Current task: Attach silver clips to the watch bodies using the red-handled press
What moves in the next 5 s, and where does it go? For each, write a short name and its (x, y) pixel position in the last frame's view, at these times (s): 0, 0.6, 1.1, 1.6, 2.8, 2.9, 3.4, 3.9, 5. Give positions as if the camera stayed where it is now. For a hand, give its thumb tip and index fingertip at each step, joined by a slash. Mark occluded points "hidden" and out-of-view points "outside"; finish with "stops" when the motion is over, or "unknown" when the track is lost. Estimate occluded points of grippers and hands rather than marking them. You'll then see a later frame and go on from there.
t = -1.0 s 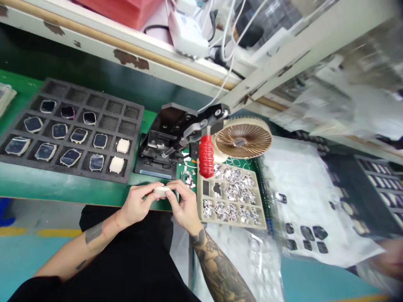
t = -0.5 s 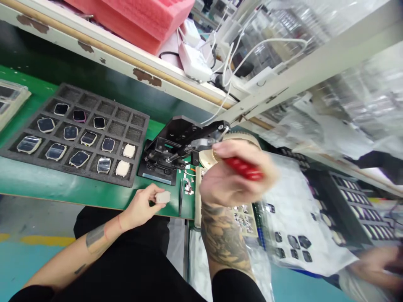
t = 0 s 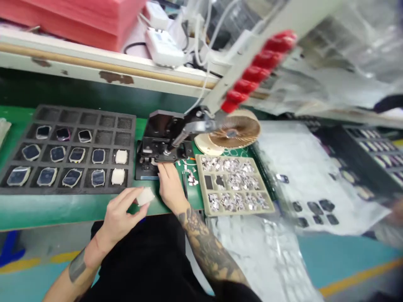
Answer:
red-handled press lever: (258, 72) (258, 72) (258, 72) (201, 150) (188, 153) stops
cream-backed watch body: (145, 196) (157, 165) (156, 166) hidden hidden hidden hidden hidden hidden
cream-backed watch body: hidden (179, 183) (156, 183) (123, 142) stops
watch body with yellow interior: (98, 156) (98, 156) (98, 156) hidden (165, 187) (164, 186) (164, 187) (167, 185) (188, 185)
black tweezers: (184, 185) hidden hidden hidden (198, 196) (195, 196) (191, 199) (208, 193) (235, 204)
left hand: (143, 202)/(146, 191) (156, 168)/(156, 165) (155, 184)/(160, 181) (124, 139)/(120, 130) (168, 186)/(164, 178) (167, 187)/(164, 179) (167, 190)/(165, 178) (165, 185)/(163, 177) (187, 191)/(188, 178)
right hand: (159, 176)/(152, 165) (182, 190)/(178, 175) (167, 187)/(170, 171) (173, 160)/(184, 146) (187, 194)/(183, 189) (184, 195)/(181, 190) (184, 197)/(182, 194) (202, 192)/(199, 191) (233, 204)/(235, 196)

